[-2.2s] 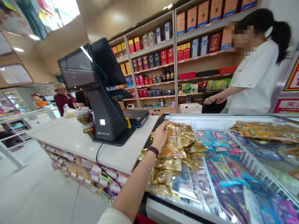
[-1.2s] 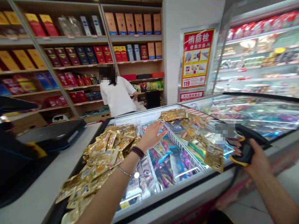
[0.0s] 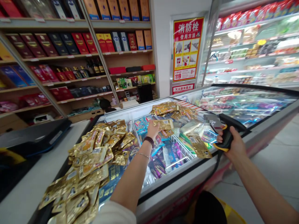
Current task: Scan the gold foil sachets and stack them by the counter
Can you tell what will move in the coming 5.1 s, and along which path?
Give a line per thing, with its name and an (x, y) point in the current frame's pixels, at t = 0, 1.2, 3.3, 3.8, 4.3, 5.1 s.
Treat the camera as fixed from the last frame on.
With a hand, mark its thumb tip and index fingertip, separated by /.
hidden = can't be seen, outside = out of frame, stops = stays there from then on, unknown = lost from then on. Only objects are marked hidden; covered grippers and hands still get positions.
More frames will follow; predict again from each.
black and yellow barcode scanner: (228, 131) (176, 146) hidden hidden hidden (216, 134)
gold foil sachet: (164, 125) (152, 124) (92, 140) (93, 142) hidden hidden
left hand: (160, 122)/(157, 120) (144, 125)/(146, 125) (86, 147)/(81, 139) (88, 148)/(88, 141) (136, 116)/(134, 110) (173, 135)/(165, 128)
right hand: (227, 126)/(222, 128) (170, 150)/(174, 157) unknown

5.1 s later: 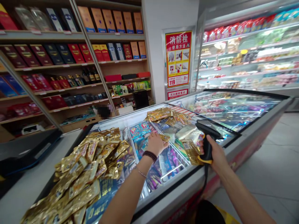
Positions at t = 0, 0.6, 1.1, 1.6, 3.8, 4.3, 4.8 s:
black and yellow barcode scanner: (207, 140) (201, 142) (166, 146) (161, 149) hidden hidden (193, 145)
gold foil sachet: (163, 138) (147, 133) (139, 131) (137, 131) (78, 156) (81, 155) hidden
left hand: (167, 142)/(160, 135) (152, 132)/(150, 130) (145, 132)/(145, 132) (142, 134)/(143, 135) (78, 162)/(68, 154) (75, 160)/(69, 153) (110, 135)/(108, 129)
right hand: (206, 135)/(203, 137) (195, 135)/(195, 139) (158, 148)/(163, 156) (153, 154)/(157, 159) unknown

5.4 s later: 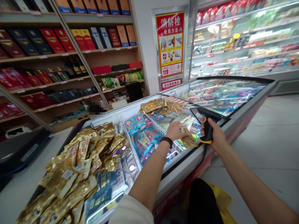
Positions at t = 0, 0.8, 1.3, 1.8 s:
black and yellow barcode scanner: (207, 123) (211, 125) (187, 133) (164, 146)
gold foil sachet: (188, 139) (163, 133) (145, 137) hidden
left hand: (188, 133)/(184, 124) (156, 137)/(152, 134) (140, 131)/(140, 130) unknown
right hand: (207, 119)/(203, 121) (209, 120)/(206, 122) (183, 128)/(183, 132) (157, 144)/(160, 147)

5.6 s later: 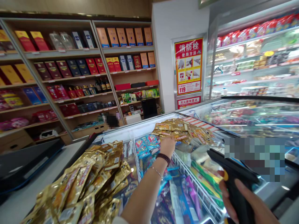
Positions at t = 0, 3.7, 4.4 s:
black and yellow barcode scanner: (236, 184) hidden (217, 160)
gold foil sachet: (174, 135) (75, 184) hidden
gold foil sachet: hidden (171, 164) (167, 146)
left hand: (175, 141)/(174, 138) (111, 160)/(114, 149) (163, 157)/(165, 151)

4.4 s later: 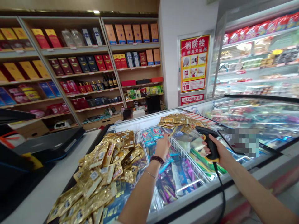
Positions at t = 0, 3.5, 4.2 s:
black and yellow barcode scanner: (210, 141) hidden (207, 153)
gold foil sachet: (173, 132) (105, 150) hidden
left hand: (169, 141)/(170, 137) (115, 140)/(116, 133) (172, 127)/(166, 118)

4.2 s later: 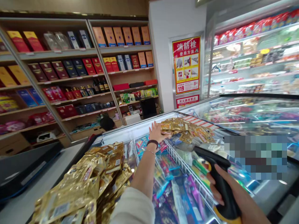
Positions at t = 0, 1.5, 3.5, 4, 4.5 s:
black and yellow barcode scanner: (220, 179) (212, 196) hidden hidden (219, 185)
gold foil sachet: (169, 129) (159, 159) (62, 186) (60, 187) hidden
left hand: (169, 135)/(161, 124) (145, 159)/(150, 158) (57, 189)/(66, 180) (63, 188)/(63, 177) (133, 146)/(133, 138)
right hand: (212, 163)/(210, 174) (198, 198)/(203, 200) unknown

